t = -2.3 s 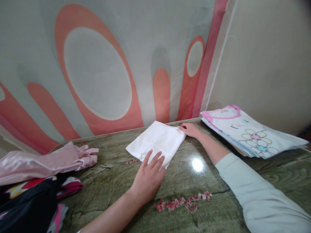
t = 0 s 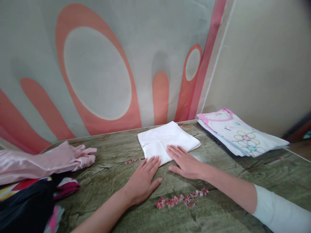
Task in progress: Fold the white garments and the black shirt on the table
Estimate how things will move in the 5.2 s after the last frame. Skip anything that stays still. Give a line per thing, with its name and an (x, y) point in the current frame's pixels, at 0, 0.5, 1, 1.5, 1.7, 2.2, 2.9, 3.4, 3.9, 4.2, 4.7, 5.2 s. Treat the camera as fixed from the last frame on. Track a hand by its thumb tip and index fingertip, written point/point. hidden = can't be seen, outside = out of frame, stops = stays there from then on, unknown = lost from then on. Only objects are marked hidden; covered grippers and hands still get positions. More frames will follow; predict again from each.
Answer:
white buttoned top: (168, 142) (165, 142) (166, 144) (169, 152) (169, 153) (170, 153) (170, 149) (171, 154) (166, 153) stops
left hand: (161, 180)/(163, 162) (159, 178)/(162, 162) (158, 175)/(161, 169) (160, 179)/(163, 162) (160, 179)/(162, 162) (144, 161)/(144, 150) (145, 167)/(144, 152) (161, 183)/(162, 173) (175, 208)/(171, 189) (153, 173)/(156, 169) (131, 141)/(132, 146) (137, 145)/(135, 143)
right hand: (170, 169)/(167, 150) (181, 148)/(187, 137) (177, 153)/(178, 142) (169, 168)/(163, 151) (169, 168)/(164, 151) (183, 145)/(185, 136) (179, 131)/(181, 124) (176, 146)/(175, 139) (170, 139)/(167, 133) (171, 141)/(168, 134) (173, 197)/(163, 181) (174, 193)/(163, 182)

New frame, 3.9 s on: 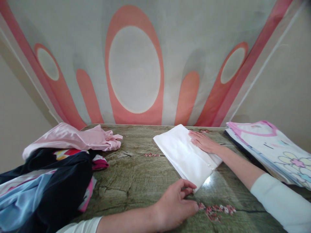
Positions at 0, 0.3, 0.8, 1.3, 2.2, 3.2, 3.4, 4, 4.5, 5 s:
white buttoned top: (189, 154) (187, 153) (188, 154) (189, 154) (190, 152) (190, 150) (190, 149) stops
left hand: (199, 212)/(195, 191) (175, 170)/(178, 167) (153, 135)/(153, 140) (158, 139)/(156, 137) (178, 149)/(179, 144) (182, 156)/(183, 147) (184, 162)/(182, 158) (194, 194)/(192, 177) (191, 180)/(191, 178) (189, 183)/(190, 171)
right hand: (192, 141)/(189, 134) (196, 143)/(192, 136) (194, 200)/(185, 181) (195, 196)/(185, 182) (197, 192)/(188, 178) (197, 192)/(188, 190) (199, 188)/(190, 184) (197, 180)/(193, 180) (199, 180)/(195, 178) (199, 179)/(195, 177)

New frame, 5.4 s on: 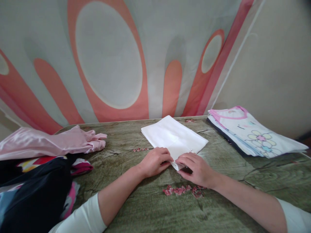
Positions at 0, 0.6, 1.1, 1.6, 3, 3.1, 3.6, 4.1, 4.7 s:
white buttoned top: (175, 138) (172, 142) (169, 141) (175, 157) (165, 150) (165, 151) (168, 154) stops
left hand: (171, 163)/(174, 163) (158, 166)/(166, 165) (179, 182)/(182, 157) (176, 164)/(178, 152) (170, 161)/(169, 148) (173, 164)/(170, 149) (174, 164)/(170, 148) (169, 158)/(167, 145) (155, 149)/(150, 138)
right hand: (181, 170)/(177, 165) (189, 155)/(183, 150) (191, 149)/(185, 142) (185, 177)/(187, 177) (192, 148)/(186, 139) (193, 150)/(187, 140) (172, 150)/(168, 139) (174, 135)/(175, 128) (168, 134)/(168, 128)

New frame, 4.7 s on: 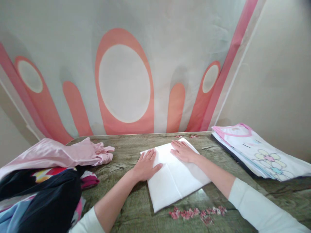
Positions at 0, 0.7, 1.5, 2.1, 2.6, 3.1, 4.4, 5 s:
white buttoned top: (175, 170) (176, 169) (180, 169) (176, 165) (177, 168) (171, 169) (180, 163) (192, 188)
left hand: (162, 165)/(157, 152) (162, 164)/(163, 155) (149, 154)/(157, 150) (199, 211)/(196, 183) (162, 195)/(172, 189) (211, 216)/(215, 198) (182, 156)/(184, 160) (155, 138)/(159, 140)
right hand: (174, 149)/(174, 143) (178, 166)/(176, 153) (200, 151)/(200, 148) (199, 161)/(201, 155) (201, 172)/(208, 174) (206, 155)/(191, 152) (210, 155)/(203, 153) (214, 142)/(204, 142)

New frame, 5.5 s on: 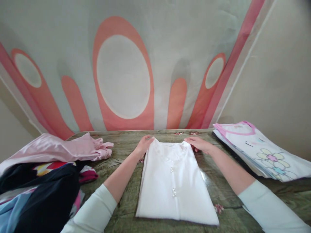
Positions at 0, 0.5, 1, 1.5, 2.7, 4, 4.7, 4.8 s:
white buttoned top: (174, 180) (173, 177) (174, 177) (175, 177) (171, 173) (173, 176) (180, 171) (180, 170)
left hand: (154, 140)/(152, 137) (152, 141)/(152, 140) (150, 146)/(148, 145) (152, 146)/(149, 138) outside/(215, 194) (147, 163)/(148, 162) (154, 164)/(151, 161) (154, 163)/(151, 160)
right hand: (185, 141)/(185, 143) (186, 143)/(185, 144) (186, 144)/(187, 141) (186, 144)/(186, 139) (186, 143)/(185, 138) (179, 151)/(177, 143) (186, 144)/(184, 135) (181, 149)/(177, 140)

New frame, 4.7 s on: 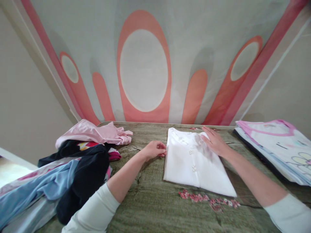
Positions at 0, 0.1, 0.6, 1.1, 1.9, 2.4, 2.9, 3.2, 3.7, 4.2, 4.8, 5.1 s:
left hand: (168, 151)/(166, 149) (168, 151)/(166, 148) (170, 152)/(167, 147) (168, 153)/(167, 147) (173, 148)/(167, 154) (172, 149)/(167, 154) (168, 149)/(166, 153) (170, 151)/(166, 156) (173, 158)/(166, 160) (171, 150)/(166, 157) (171, 151)/(166, 156) (171, 146)/(167, 153)
right hand: (202, 137)/(200, 129) (196, 141)/(192, 133) (183, 150)/(177, 147) (186, 150)/(181, 150) (186, 150)/(182, 151) (182, 159)/(173, 154) stops

